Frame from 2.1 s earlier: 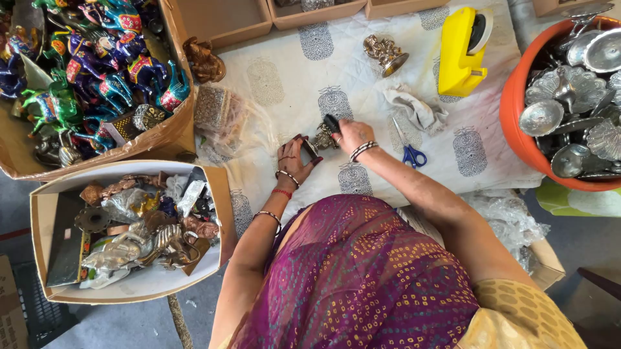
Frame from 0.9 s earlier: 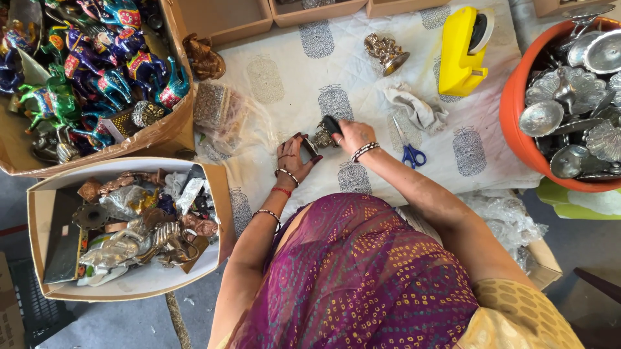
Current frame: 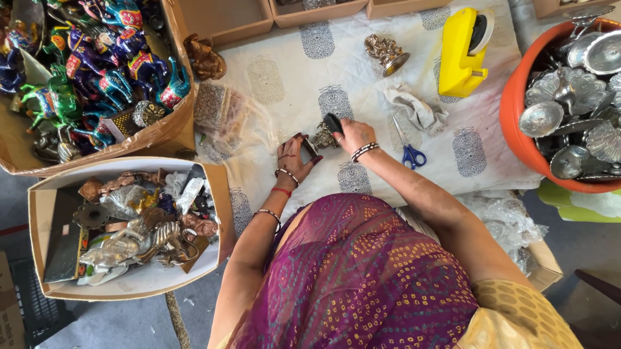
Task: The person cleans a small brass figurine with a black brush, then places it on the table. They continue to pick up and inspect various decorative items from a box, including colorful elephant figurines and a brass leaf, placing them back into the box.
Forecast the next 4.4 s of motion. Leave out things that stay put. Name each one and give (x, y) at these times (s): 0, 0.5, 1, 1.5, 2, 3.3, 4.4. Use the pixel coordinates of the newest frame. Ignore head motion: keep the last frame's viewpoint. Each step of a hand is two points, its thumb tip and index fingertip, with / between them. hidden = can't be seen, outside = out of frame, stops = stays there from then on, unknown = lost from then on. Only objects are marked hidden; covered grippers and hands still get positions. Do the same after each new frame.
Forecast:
black brush: (333, 124) (340, 121) (338, 123) (336, 124) (350, 119) (363, 122) (338, 135)
right hand: (333, 136)/(342, 128) (339, 132)/(348, 126) (340, 133)/(348, 127) (338, 134)/(347, 127) (350, 128)/(361, 122) (359, 129)/(371, 125) (348, 134)/(341, 126)

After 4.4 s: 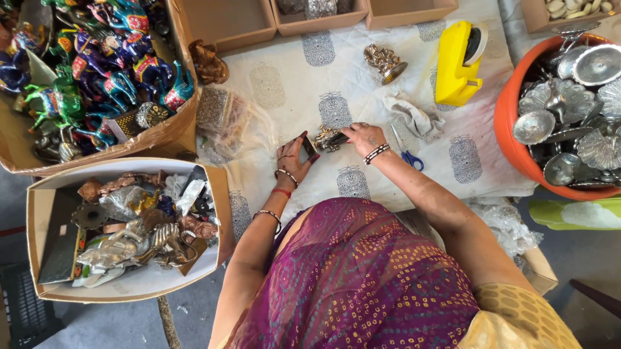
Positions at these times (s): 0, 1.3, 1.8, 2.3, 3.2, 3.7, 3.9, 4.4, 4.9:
left hand: (319, 157)/(305, 131) (316, 161)/(302, 138) (315, 166)/(302, 143) (292, 158)/(277, 143) (257, 160)/(238, 145) (269, 158)/(259, 152) (252, 160)/(249, 152) (251, 157)/(248, 149) (271, 138)/(266, 135)
right hand: (347, 139)/(341, 130) (346, 147)/(336, 137) (351, 146)/(345, 137) (361, 145)/(349, 134) stops

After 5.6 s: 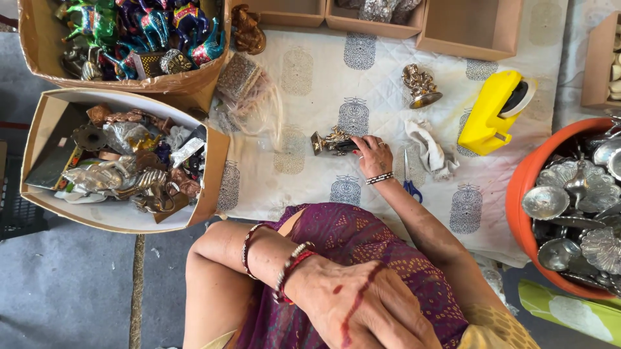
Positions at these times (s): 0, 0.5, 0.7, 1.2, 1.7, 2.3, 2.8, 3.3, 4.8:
black brush: (345, 146) (346, 145) (345, 145) (344, 141) (343, 128) (329, 144) (327, 146) (333, 135) (326, 135)
left hand: outside (285, 113)/(291, 105) (257, 112)/(256, 104) (309, 153)/(304, 121) (323, 157)/(310, 135) stops
right hand: (364, 153)/(353, 136) (360, 153)/(351, 136) (361, 153)/(351, 135) (356, 146)/(347, 132) (343, 138)/(350, 125) (334, 150)/(341, 140) (331, 155)/(338, 141) (335, 145)/(340, 134) (338, 132)/(330, 124)

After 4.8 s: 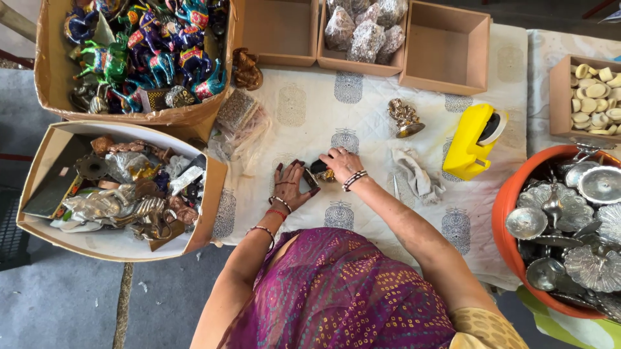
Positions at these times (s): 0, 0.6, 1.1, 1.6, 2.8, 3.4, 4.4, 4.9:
black brush: (319, 166) (331, 159) (319, 167) (323, 163) (326, 172) (336, 165) (324, 179) (334, 156)
right hand: (331, 163)/(323, 155) (340, 161)/(332, 153) (329, 165)/(323, 156) (332, 165)/(325, 158) (341, 171)/(327, 164) (346, 165)/(337, 159) (338, 175)/(328, 171) (343, 157)/(336, 149)

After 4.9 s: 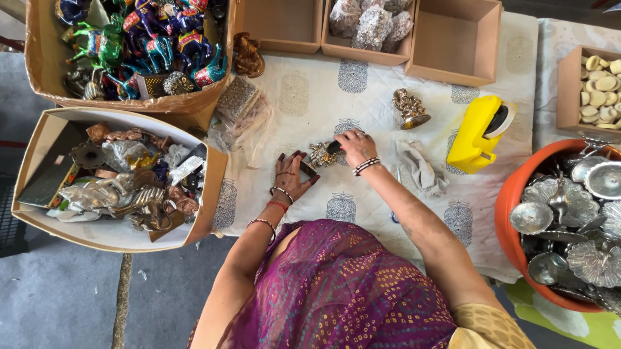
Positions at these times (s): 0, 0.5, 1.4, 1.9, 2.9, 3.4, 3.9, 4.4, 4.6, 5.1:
black brush: (335, 146) (329, 141) (328, 143) (320, 149) (322, 165) (330, 162) (333, 155) (322, 144) (320, 143) (317, 149)
right hand: (344, 148)/(337, 139) (340, 141)/(331, 135) (340, 142)/(332, 135) (331, 145)/(324, 138) (331, 163)/(324, 156) (344, 162)/(331, 157) (343, 153)/(334, 146) (331, 141)/(322, 135) (337, 141)/(324, 133) (330, 145)/(322, 138)

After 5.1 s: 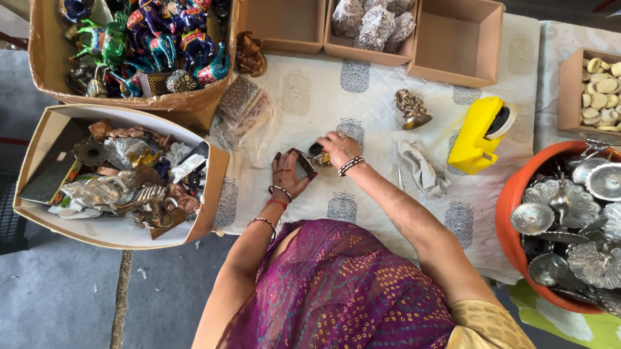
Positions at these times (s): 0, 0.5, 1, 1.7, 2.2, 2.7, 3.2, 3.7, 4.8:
black brush: (316, 148) (315, 150) (323, 143) (327, 163) (330, 162) (316, 150) (319, 145) (327, 138) (327, 162)
right hand: (329, 144)/(321, 138) (324, 147)/(317, 141) (331, 144)/(324, 137) (343, 159)/(333, 152) (338, 159)/(330, 154) (325, 146)/(317, 140) (330, 144)/(320, 138) (334, 138)/(325, 131) (338, 162)/(330, 154)

